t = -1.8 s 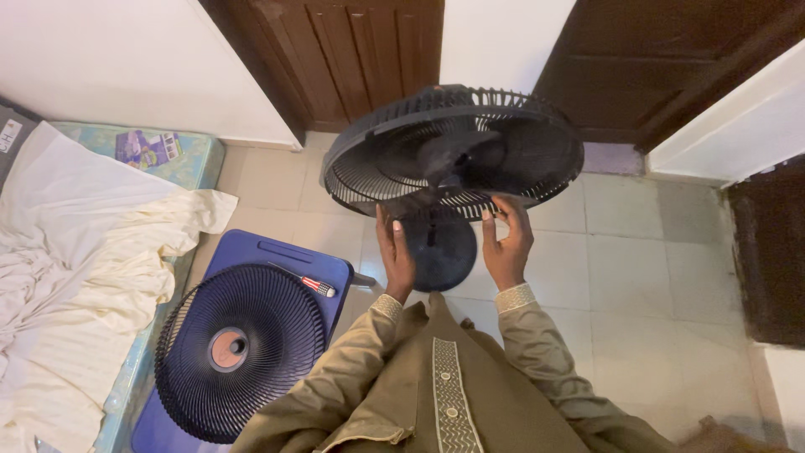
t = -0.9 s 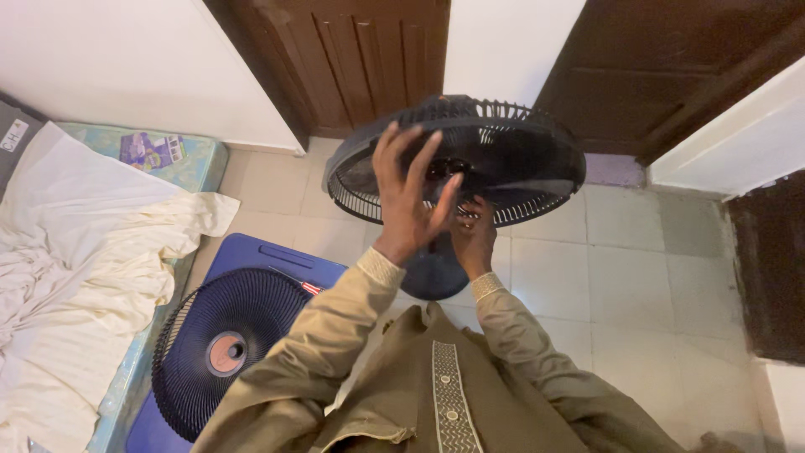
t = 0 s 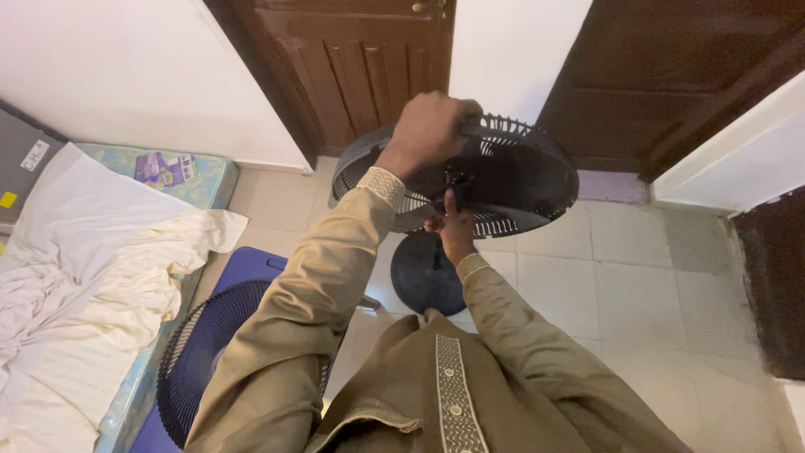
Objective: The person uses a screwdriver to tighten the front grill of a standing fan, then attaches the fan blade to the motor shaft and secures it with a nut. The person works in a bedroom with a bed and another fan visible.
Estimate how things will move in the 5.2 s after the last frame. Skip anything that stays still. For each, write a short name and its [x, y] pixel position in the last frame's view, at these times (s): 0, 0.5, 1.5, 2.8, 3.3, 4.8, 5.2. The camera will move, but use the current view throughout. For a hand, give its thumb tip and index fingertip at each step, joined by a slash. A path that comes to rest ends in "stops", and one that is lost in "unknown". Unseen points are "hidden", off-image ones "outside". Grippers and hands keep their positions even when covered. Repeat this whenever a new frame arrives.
black fan blade: [453, 190] [449, 192] [446, 198] [453, 210] stops
small black blade nut: [241, 352] [241, 352] [241, 352] [241, 352] [241, 352] [156, 414] [157, 413]
left hand: [467, 129]/[479, 115] [507, 129]/[478, 109] [503, 139]/[471, 115] [404, 243]/[404, 233] [385, 254]/[386, 246] [169, 437]/[195, 407] [176, 421]/[201, 397]
right hand: [449, 192]/[443, 213] [473, 192]/[440, 198] [461, 203]/[444, 208] [465, 228]/[465, 225] [440, 236]/[439, 235] [211, 395]/[200, 388] [215, 393]/[204, 388]

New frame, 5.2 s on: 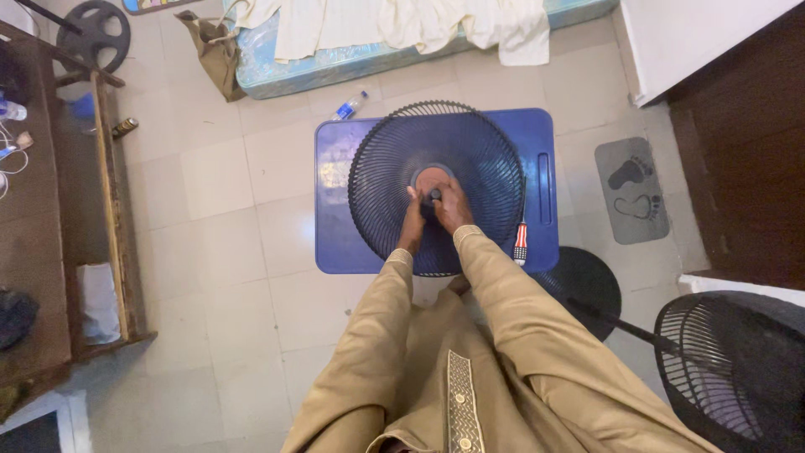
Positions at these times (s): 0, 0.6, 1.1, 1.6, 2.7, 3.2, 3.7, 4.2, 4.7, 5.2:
small black blade nut: [435, 195] [564, 245] outside outside outside outside outside outside outside outside
left hand: [407, 187]/[423, 182] [470, 211]/[512, 206] [652, 341]/[675, 352] outside outside outside outside outside outside outside
right hand: [435, 199]/[436, 184] [558, 239]/[546, 233] [684, 403]/[678, 391] outside outside outside outside outside outside outside

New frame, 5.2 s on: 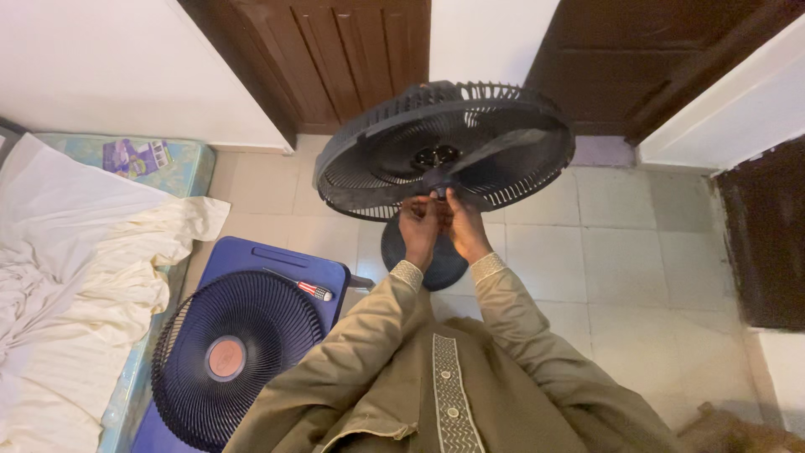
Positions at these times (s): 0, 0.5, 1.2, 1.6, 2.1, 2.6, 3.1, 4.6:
left hand: [434, 195]/[430, 200] [430, 199]/[434, 199] [418, 176]/[410, 171] [419, 176]/[410, 192] [418, 174]/[411, 190] [419, 176]/[416, 180] [426, 176]/[422, 175] [426, 176]/[418, 186]

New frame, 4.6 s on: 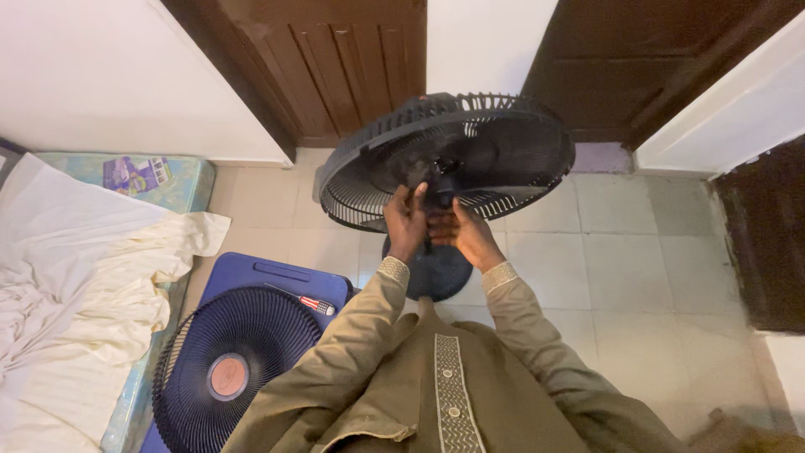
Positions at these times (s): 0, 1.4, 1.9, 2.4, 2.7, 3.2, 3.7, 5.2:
left hand: [423, 183]/[416, 193] [419, 182]/[414, 192] [421, 182]/[410, 196] [419, 184]/[413, 195] [414, 190]/[404, 204] [383, 218]/[394, 225] [391, 238]/[402, 256] [366, 228]/[355, 210]
right hand: [457, 199]/[438, 209] [440, 193]/[435, 201] [449, 195]/[430, 207] [442, 195]/[433, 212] [437, 203]/[438, 219] [393, 221]/[420, 170] [402, 248]/[404, 234] [490, 182]/[486, 152]

